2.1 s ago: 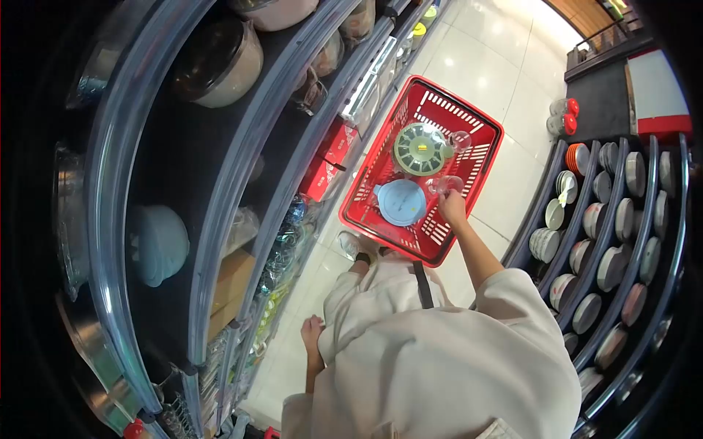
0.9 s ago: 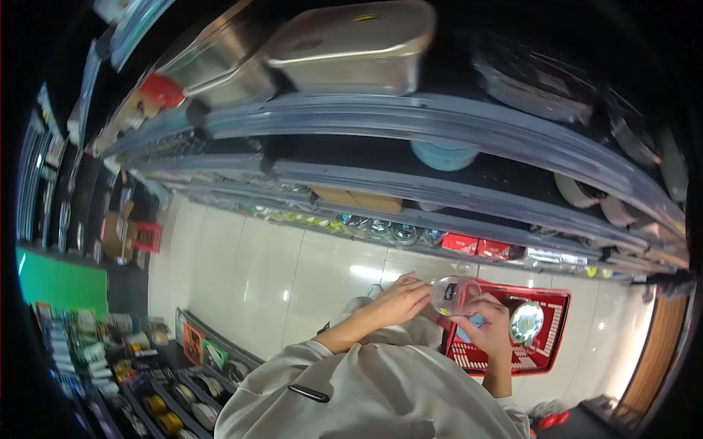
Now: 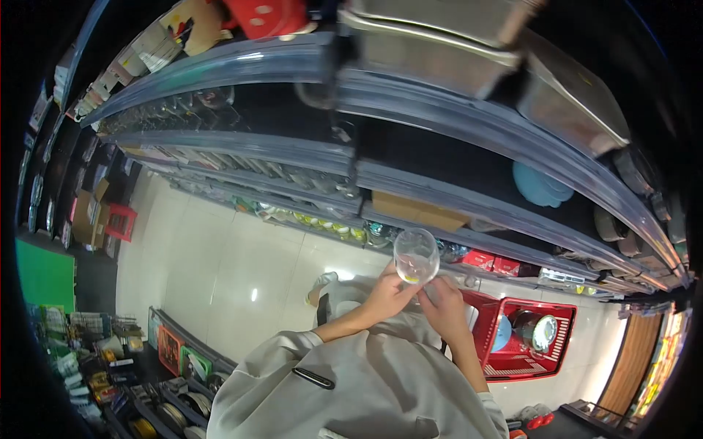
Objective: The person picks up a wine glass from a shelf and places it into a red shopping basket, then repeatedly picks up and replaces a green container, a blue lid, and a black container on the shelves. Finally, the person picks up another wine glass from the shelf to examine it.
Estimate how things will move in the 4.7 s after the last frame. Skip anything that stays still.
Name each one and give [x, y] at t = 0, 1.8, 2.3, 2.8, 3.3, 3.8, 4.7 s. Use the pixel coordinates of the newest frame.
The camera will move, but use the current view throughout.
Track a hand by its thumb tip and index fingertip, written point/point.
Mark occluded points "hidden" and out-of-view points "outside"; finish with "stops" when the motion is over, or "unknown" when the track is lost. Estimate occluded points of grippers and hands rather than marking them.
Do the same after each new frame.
clear wine glass: [416, 258] [264, 92] [257, 95] [240, 102] stops
right hand: [420, 294]/[427, 280] [267, 116]/[272, 108] [266, 119]/[267, 110] [251, 127]/[259, 112] [352, 297]/[360, 291] [486, 358]/[490, 356] [531, 352]/[532, 354]

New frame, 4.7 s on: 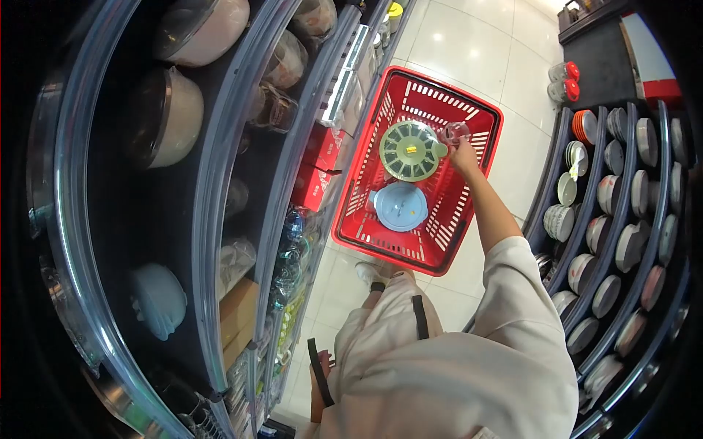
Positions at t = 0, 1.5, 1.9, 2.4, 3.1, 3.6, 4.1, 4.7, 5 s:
clear wine glass: [454, 134] outside outside outside outside [202, 431] [200, 424] [198, 416] [199, 416]
left hand: [325, 352]/[324, 351] [284, 380]/[266, 372] [270, 410]/[255, 407] [251, 428]/[242, 424] [230, 437]/[221, 435] [226, 428]/[213, 426] stops
right hand: [450, 147]/[456, 141] [311, 407]/[295, 416] outside [253, 435]/[242, 433] [225, 436]/[223, 434] [202, 422]/[200, 419] [201, 413]/[197, 409] stops

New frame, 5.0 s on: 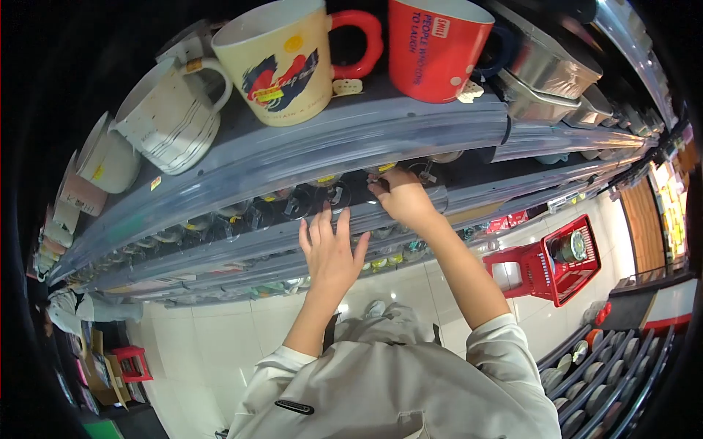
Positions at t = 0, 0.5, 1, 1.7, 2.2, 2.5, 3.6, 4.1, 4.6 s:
light green lidded container: [573, 246] [573, 246] [573, 246] [573, 246] [573, 247] [583, 245] [571, 226] [525, 204] [516, 171]
left hand: [367, 237]/[346, 211] [344, 244]/[340, 229] [398, 297]/[395, 302] [470, 306]/[465, 307] [481, 310]/[476, 311] [480, 298]/[476, 296] [564, 249]/[560, 254] [518, 243]/[519, 242] [511, 188]/[516, 196]
right hand: [373, 186]/[376, 177] [398, 220]/[400, 201] [491, 281]/[490, 273] [584, 256]/[582, 264] [581, 253]/[575, 255] [590, 253]/[585, 254] [580, 213]/[573, 215] [561, 191]/[541, 188] [552, 224]/[534, 221]

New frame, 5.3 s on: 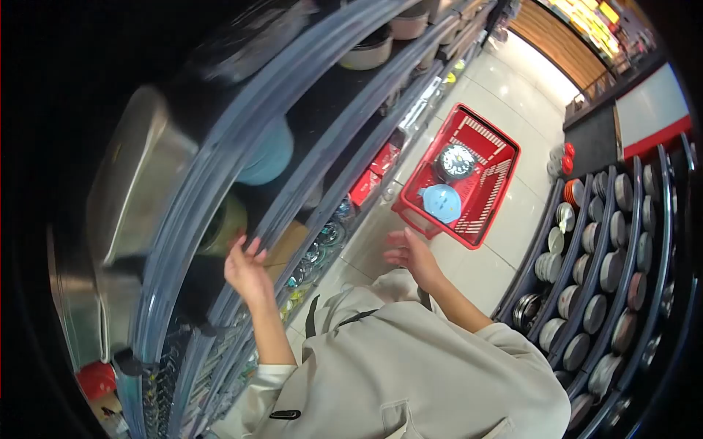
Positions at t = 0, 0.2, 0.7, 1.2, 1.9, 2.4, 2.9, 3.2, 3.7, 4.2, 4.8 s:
dark plastic-wrapped lidded container: [456, 161] [456, 161] [456, 161] [455, 163] [457, 170] [353, 253] [229, 324] [208, 332] [205, 306] [206, 303] [200, 297]
left hand: [233, 244]/[240, 238] [238, 236]/[244, 232] [243, 239]/[261, 247] [310, 266]/[329, 279] [420, 239]/[417, 237] [360, 283]/[315, 272] [234, 351]/[213, 343] [209, 353]/[198, 340] [211, 358]/[201, 337] [221, 367]/[218, 351] [272, 313]/[281, 303]
right hand: [409, 229]/[390, 236] [438, 209]/[421, 218] [450, 187]/[449, 186] [445, 183]/[444, 182] [452, 210]/[448, 199] [387, 273]/[378, 274] [268, 352]/[257, 288] [243, 353]/[212, 311] [209, 322]/[200, 275] [202, 316]/[188, 266] [313, 271]/[306, 240]

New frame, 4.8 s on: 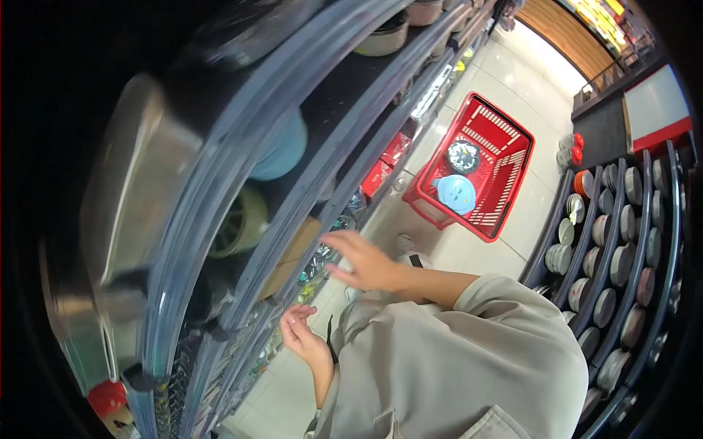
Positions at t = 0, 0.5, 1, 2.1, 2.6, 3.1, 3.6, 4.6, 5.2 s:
light blue lidded bowl: [456, 194] [456, 194] [453, 196] [495, 166] [426, 101] [349, 83] [340, 93] [340, 81] [340, 81]
left hand: [289, 317]/[298, 305] [382, 262]/[389, 261] [408, 247]/[414, 248] [429, 222]/[434, 221] [362, 269]/[367, 265] [299, 338]/[307, 332] [276, 356]/[284, 351] [399, 273]/[402, 275] [427, 265]/[429, 269]
right hand: [332, 271]/[325, 238] [472, 185]/[478, 184] [472, 205]/[469, 204] [519, 190]/[511, 187] [477, 131]/[465, 128] [378, 85]/[374, 81] [358, 79]/[350, 75] [460, 191]/[457, 192] [459, 176]/[456, 176]

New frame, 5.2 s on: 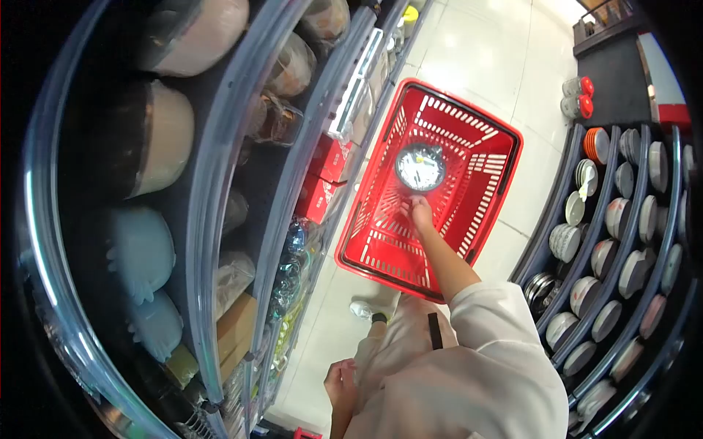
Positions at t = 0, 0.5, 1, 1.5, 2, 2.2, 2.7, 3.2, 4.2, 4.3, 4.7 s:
light blue lidded bowl: [142, 252] [142, 252] [142, 252] [142, 252] [142, 252] [142, 252] [142, 252] [142, 252] [161, 271] [159, 276] [158, 303]
dark plastic-wrapped lidded container: [420, 168] [432, 210] [274, 373] [204, 414] [190, 400] [194, 398] stops
left hand: [343, 364]/[350, 362] [331, 370]/[334, 365] [282, 426]/[266, 417] outside [206, 429]/[187, 422] [205, 427]/[188, 421] [255, 414]/[256, 412] [282, 382]/[285, 376] [294, 364]/[297, 358] [296, 366]/[298, 360] [283, 362]/[289, 358]
right hand: [413, 196]/[409, 195] [427, 249]/[422, 248] [300, 419]/[290, 407] outside/[229, 436] [192, 417]/[195, 415] [191, 413]/[194, 410] [207, 417]/[210, 411] [215, 347]/[219, 342] [154, 287]/[164, 294] [160, 296]/[169, 300] [198, 348]/[202, 348]

